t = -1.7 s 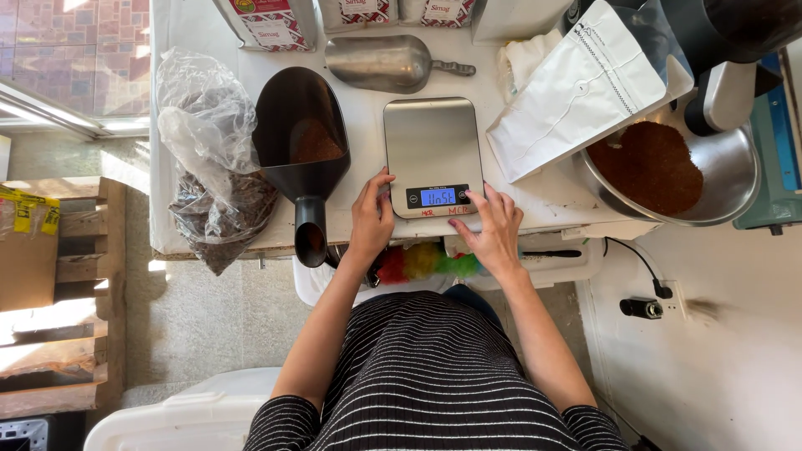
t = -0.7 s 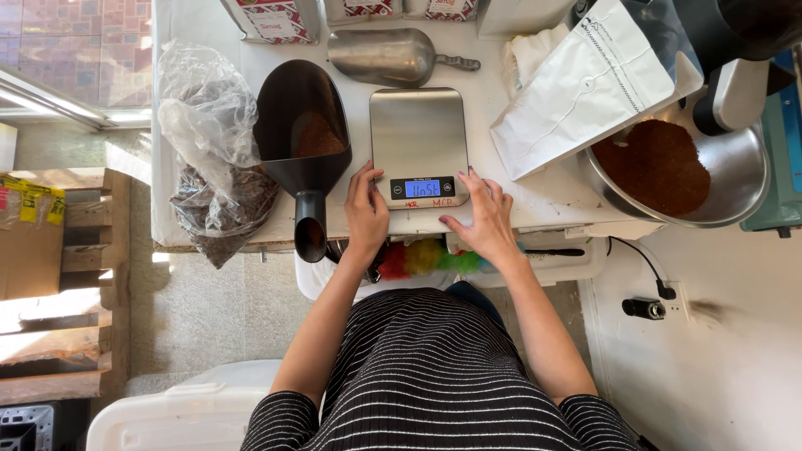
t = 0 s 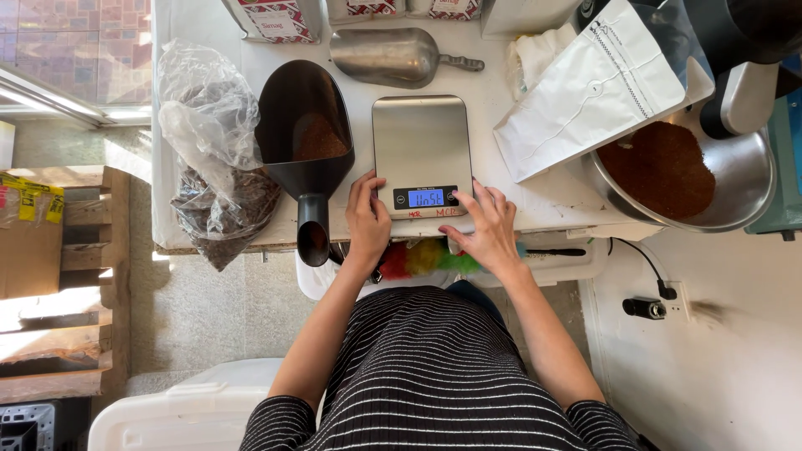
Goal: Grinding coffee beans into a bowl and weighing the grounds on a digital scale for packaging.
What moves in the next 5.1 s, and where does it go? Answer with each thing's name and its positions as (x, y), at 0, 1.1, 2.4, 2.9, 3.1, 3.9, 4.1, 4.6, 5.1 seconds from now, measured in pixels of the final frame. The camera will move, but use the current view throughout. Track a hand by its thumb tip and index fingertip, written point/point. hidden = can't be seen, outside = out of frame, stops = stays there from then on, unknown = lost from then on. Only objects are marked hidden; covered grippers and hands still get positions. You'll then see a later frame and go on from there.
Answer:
digital kitchen scale: (422, 157) (422, 157) (422, 157) (422, 157) (422, 157) (422, 157) (422, 157) (439, 154) (418, 184)
left hand: (369, 198)/(382, 182) (375, 210)/(396, 200) (377, 210)/(393, 202) (377, 209)/(393, 201) (377, 209)/(393, 201) (379, 190)/(389, 177) (395, 169)/(387, 154) (446, 186)/(411, 141) (383, 183)/(456, 171)
right hand: (440, 228)/(455, 195) (439, 230)/(464, 190) (438, 231)/(467, 188) (437, 228)/(462, 191) (437, 228)/(461, 191) (438, 222)/(468, 179) (475, 182)/(482, 161) (449, 224)/(463, 166) (415, 259)/(429, 219)

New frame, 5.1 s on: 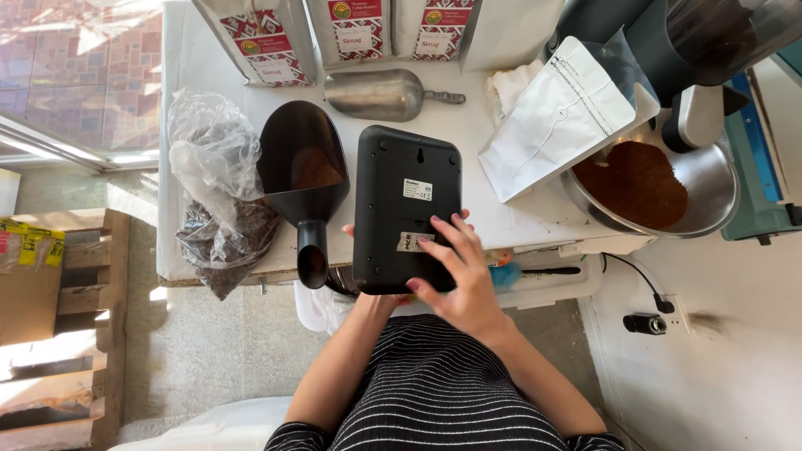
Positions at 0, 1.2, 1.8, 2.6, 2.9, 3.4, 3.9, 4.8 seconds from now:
digital kitchen scale: (407, 209) (417, 223) (421, 233) (421, 235) (417, 241) (423, 245) (423, 254) (419, 239)
small black battery cover: (422, 217) (420, 222) hidden hidden hidden hidden hidden (417, 251)
left hand: (375, 210)/(442, 196) (337, 231)/(393, 222) (357, 233)/(418, 219) (360, 230)/(427, 214) (374, 224)/(449, 214) (379, 232)/(458, 226) (377, 237)/(442, 227) (370, 235)/(418, 217)
right hand: (408, 279)/(419, 241) (428, 234)/(424, 216) (420, 235)/(406, 220) (424, 263)/(416, 239) (421, 266)/(412, 251) (425, 273)/(416, 250) (431, 247)/(433, 244) (427, 260)/(424, 258)

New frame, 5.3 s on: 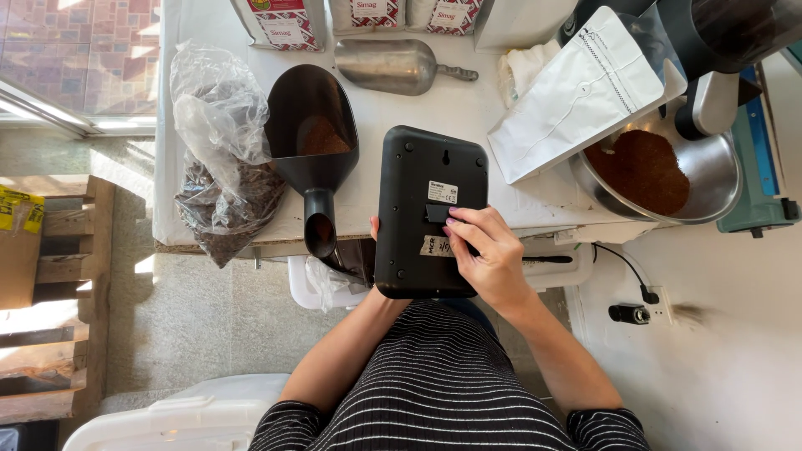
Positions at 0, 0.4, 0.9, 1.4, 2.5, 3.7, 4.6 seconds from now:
digital kitchen scale: (431, 213) (431, 211) (438, 203) (425, 173) stops
left hand: (376, 210)/(437, 196) (373, 215)/(440, 199) (466, 233)/(421, 168) (397, 187)/(383, 154) (384, 203)/(390, 171) (395, 216)/(390, 177) (482, 137)/(496, 115)
right hand: (447, 225)/(445, 226) (443, 222)/(443, 221) (471, 242)/(450, 191) (471, 162)/(467, 156) (472, 210)/(455, 198) (443, 227)/(460, 198) (527, 173)/(552, 170)

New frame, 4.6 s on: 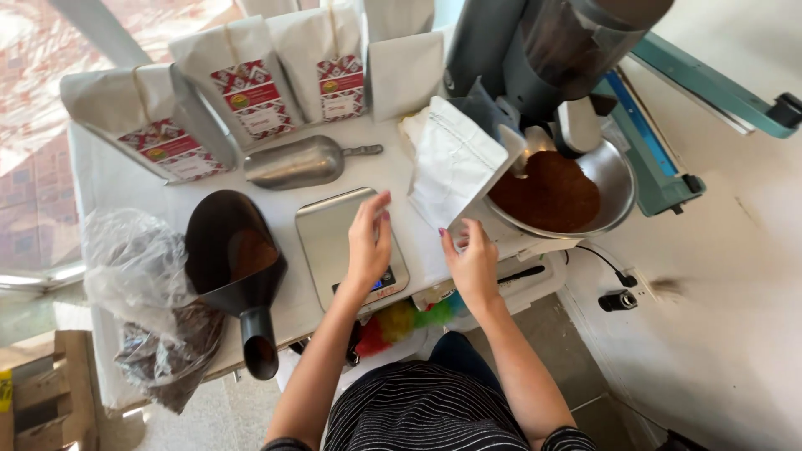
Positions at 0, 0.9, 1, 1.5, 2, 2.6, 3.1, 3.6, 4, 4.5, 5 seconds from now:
open white coffee pouch: (460, 160) (406, 188) (374, 201) (332, 203) stops
large black funnel scoop: (236, 269) (236, 269) (236, 269) (236, 269) (236, 269) (236, 269) (236, 269) (236, 269) (235, 274) (250, 295) (319, 339)
left hand: (384, 215)/(389, 193) (358, 233)/(363, 229) (335, 248)/(340, 244) (303, 267)/(301, 256) (299, 302)/(292, 286) (358, 310)/(310, 279) (361, 307)/(307, 274) (363, 315)/(313, 275) (366, 308)/(314, 277) (368, 305)/(316, 278) (375, 301)/(342, 276)
right hand: (439, 231)/(460, 222) (424, 228)/(423, 224) (401, 235)/(405, 236) (369, 245)/(378, 241) (401, 273)/(398, 269) (410, 292)/(387, 281) (410, 293)/(385, 284) (307, 338)/(305, 312) (243, 336)/(250, 347) (275, 356)/(278, 362) (406, 381)/(376, 372)

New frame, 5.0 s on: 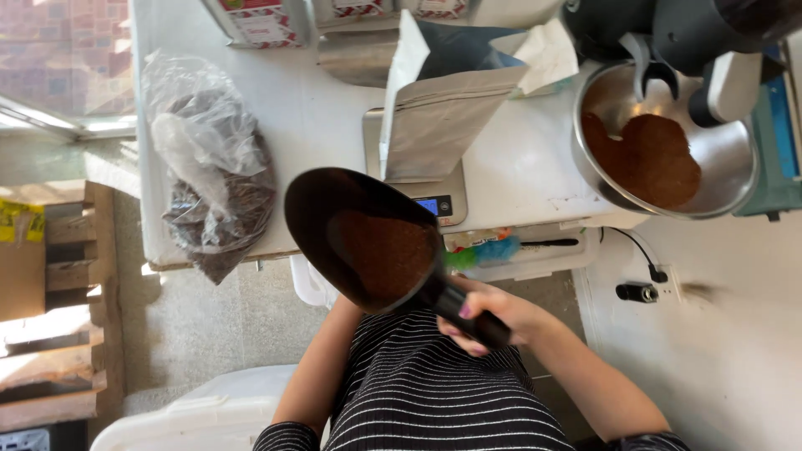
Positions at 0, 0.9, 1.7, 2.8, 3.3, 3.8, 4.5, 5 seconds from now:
large black funnel scoop: (378, 251) (561, 263) (554, 250) (545, 235) (540, 236) (535, 233) (528, 177) (528, 173)
left hand: (425, 229)/(396, 195) (425, 242)/(434, 228) (446, 235)/(440, 204) (451, 255)/(450, 224) (454, 248)/(458, 218) (494, 226)/(473, 191) (529, 204)/(474, 187) (513, 216)/(464, 194)
right hand: (463, 314)/(428, 297) (594, 348)/(562, 321) (580, 331)/(559, 313) (570, 313)/(559, 306) (565, 314)/(557, 301) (572, 308)/(555, 275) (541, 235)/(533, 237) (546, 228)/(531, 231)

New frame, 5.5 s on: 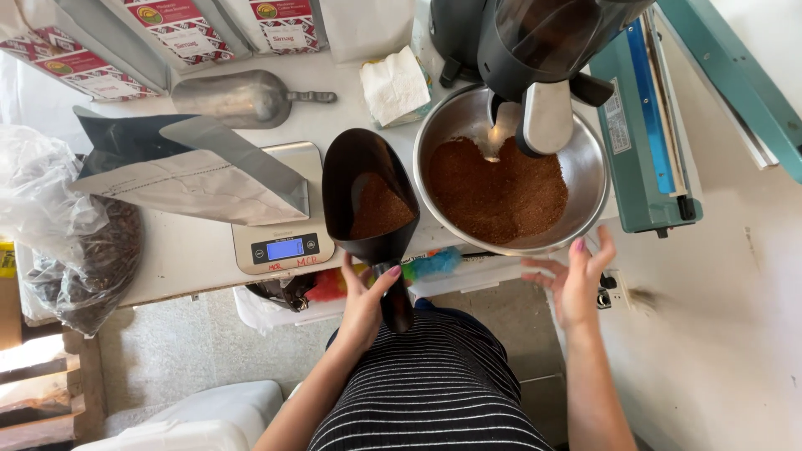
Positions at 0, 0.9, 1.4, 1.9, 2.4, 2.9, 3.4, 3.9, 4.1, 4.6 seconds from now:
large black funnel scoop: (371, 212) (359, 220) (368, 231) (377, 256) (539, 362) (619, 341) (521, 263) (470, 274) (475, 269) (464, 280)
stainless steel bowl: (511, 169) (500, 174) (496, 176) (496, 176) (496, 176) (463, 227) (443, 282) (423, 275) (423, 284) (424, 266)
left hand: (396, 263)/(343, 247) (371, 281)/(329, 251) (366, 290)/(326, 257) (293, 275)/(312, 275) (416, 225)/(392, 201) (406, 262)/(404, 252) (352, 276)/(372, 275) (332, 268)/(358, 270) (330, 271)/(344, 278) (349, 274)/(365, 244)
right hand: (579, 237)/(590, 229) (558, 230)/(574, 232) (370, 280)/(370, 270) (389, 322)/(384, 347) outside (631, 448)/(637, 403) (571, 356)/(602, 296) (530, 333)/(538, 273) (546, 331)/(550, 273) (509, 358)/(528, 296)

